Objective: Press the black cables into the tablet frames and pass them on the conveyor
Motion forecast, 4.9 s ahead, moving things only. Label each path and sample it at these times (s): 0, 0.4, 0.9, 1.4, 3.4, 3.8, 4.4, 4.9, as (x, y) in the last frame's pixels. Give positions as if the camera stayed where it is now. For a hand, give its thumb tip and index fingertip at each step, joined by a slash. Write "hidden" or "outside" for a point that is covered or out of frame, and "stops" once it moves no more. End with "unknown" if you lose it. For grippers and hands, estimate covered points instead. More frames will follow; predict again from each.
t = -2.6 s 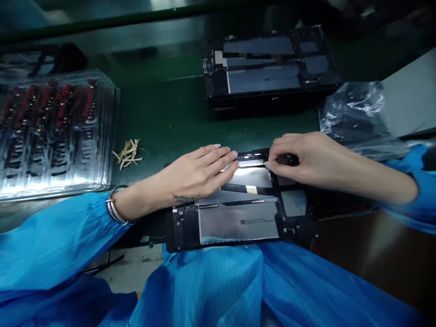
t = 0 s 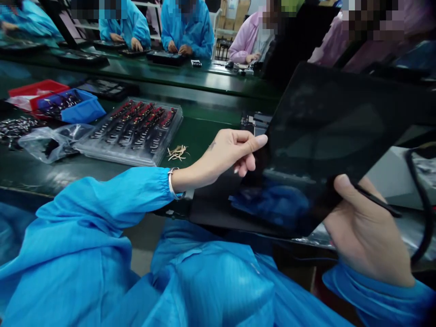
black tablet frame with silver plate: (327, 150) (290, 170) (292, 169) (248, 184) (227, 101) stops
black tablet frame with silver plate: (255, 123) (255, 123) (255, 123) (255, 123) (255, 123) (318, 121) (221, 192) (225, 194)
black tweezers: (375, 200) (341, 193) (342, 188) (280, 205) (347, 151) (383, 156) (402, 223) (393, 215)
left hand: (285, 133)/(252, 156) (254, 145)/(241, 162) (257, 145)/(243, 159) (245, 155)/(244, 142) (243, 103)/(243, 114) (266, 104)/(265, 96) (215, 157)/(206, 149) (211, 164)/(209, 148)
right hand: (331, 172)/(322, 160) (308, 173)/(307, 162) (310, 168)/(307, 160) (269, 214)/(247, 201) (334, 142)/(329, 137) (385, 140)/(364, 136) (377, 212)/(376, 208) (372, 203)/(367, 203)

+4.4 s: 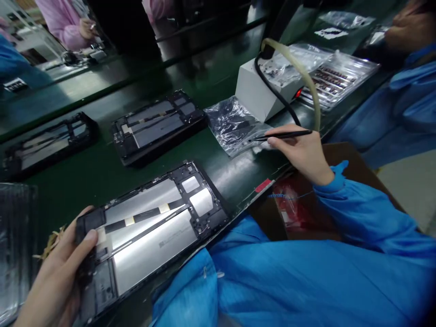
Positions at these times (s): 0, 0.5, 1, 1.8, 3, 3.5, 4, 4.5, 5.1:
black tablet frame with silver plate: (150, 234) (157, 229) (158, 229) (159, 227) (166, 223) (153, 245) (146, 249) (139, 250) (133, 258)
black tweezers: (283, 135) (276, 132) (274, 132) (282, 133) hidden (144, 174) (146, 175) (147, 174) (141, 174)
left hand: (99, 219)/(93, 208) (103, 228)/(91, 208) (102, 228)/(92, 209) (110, 210)/(93, 170) (141, 190)/(145, 179) (131, 215)/(142, 205) stops
right hand: (267, 139)/(265, 134) (259, 134)/(260, 133) (259, 134)/(259, 134) (266, 136)/(263, 135) unknown

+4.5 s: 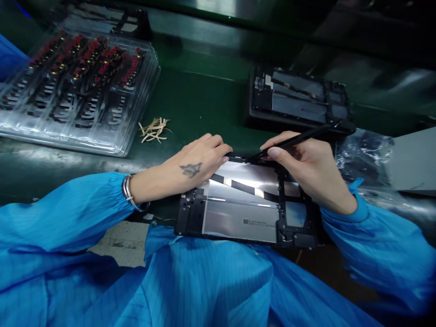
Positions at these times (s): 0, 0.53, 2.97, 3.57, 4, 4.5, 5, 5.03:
black tablet frame with silver plate: (247, 200) (250, 203) (252, 218) stops
black tweezers: (292, 143) (295, 139) hidden (281, 136) (273, 145) stops
thin black flex cable: hidden hidden outside (248, 142) (248, 158) (244, 151) (243, 153) (242, 144)
pale adhesive backing strip: hidden hidden hidden (246, 120) (254, 121) (167, 111) hidden hidden
left hand: (227, 160)/(229, 155) (227, 159)/(229, 155) (146, 8)/(160, 19) (249, 189)/(249, 179) (247, 144)/(235, 141) (162, 110)/(162, 117) (232, 124)/(231, 124) (247, 124)/(243, 127)
right hand: (264, 148)/(260, 150) (272, 143)/(268, 146) unknown

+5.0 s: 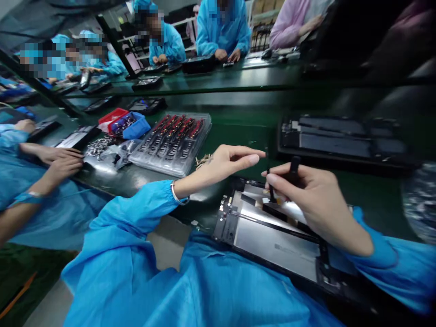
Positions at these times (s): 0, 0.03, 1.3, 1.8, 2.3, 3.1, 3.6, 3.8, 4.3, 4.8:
black tablet frame with silver plate: (279, 238) (279, 238) (279, 238) (279, 238) (279, 238) (279, 238) (288, 225) (285, 224) (282, 226) (282, 226)
black tweezers: (294, 171) (294, 171) (324, 168) (322, 174) (321, 180) (326, 174) (353, 200) (350, 210) (339, 204) (340, 204)
thin black flex cable: (269, 177) (268, 171) (282, 172) (272, 188) (261, 203) (279, 145) (288, 189) (298, 201) stops
left hand: (259, 157)/(260, 158) (270, 157)/(270, 160) (276, 156)/(270, 164) (194, 229)/(198, 228) (214, 224)/(219, 217) (300, 159)/(277, 167) (262, 177)/(258, 180) (269, 184)/(267, 187) (268, 202)/(272, 197) (271, 202)/(272, 200)
right hand: (265, 175)/(267, 179) (264, 175)/(267, 179) (287, 167)/(289, 174) unknown

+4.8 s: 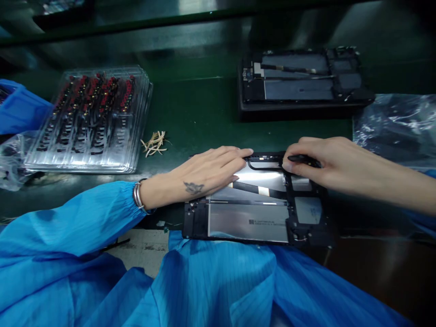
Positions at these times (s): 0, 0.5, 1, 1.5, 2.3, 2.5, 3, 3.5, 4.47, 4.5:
black tablet frame with silver plate: (253, 198) (254, 199) (252, 200) (251, 201) (251, 199) (250, 197) (251, 196) (256, 200) (267, 183) (274, 184)
black tweezers: (304, 160) (305, 160) (301, 162) (299, 161) (300, 305) (277, 296) (269, 268) (273, 270) (320, 225) (349, 232)
thin black flex cable: (262, 167) (263, 168) (264, 167) (265, 167) (271, 163) hidden hidden hidden hidden hidden
left hand: (239, 178)/(240, 173) (234, 176)/(238, 171) (233, 172)/(250, 165) (237, 172)/(251, 164) (258, 152)/(263, 153) (259, 149)/(255, 154) (259, 152)/(252, 154) (266, 148)/(260, 154) (260, 138)/(271, 120) (259, 136)/(269, 118)
right hand: (283, 163)/(282, 166) (281, 163)/(283, 167) (281, 166)/(290, 172) (281, 165)/(285, 169) outside/(255, 254) outside/(229, 251) (258, 298)/(232, 223) (244, 253)/(233, 232) (294, 235)/(264, 240) (306, 234)/(276, 242)

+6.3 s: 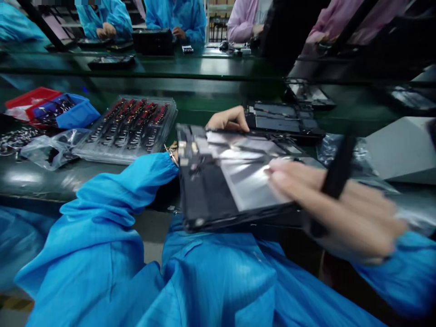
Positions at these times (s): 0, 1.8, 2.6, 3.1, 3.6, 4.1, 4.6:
black tablet frame with silver plate: (249, 177) (226, 76) (220, 87) stops
black tablet frame with silver plate: (308, 94) (308, 94) hidden hidden (244, 185) (241, 185) (240, 185)
black tweezers: (334, 182) hidden (397, 191) (430, 191) (402, 186) (398, 184) (392, 184)
left hand: (248, 141)/(242, 131) (212, 65)/(207, 69) unknown

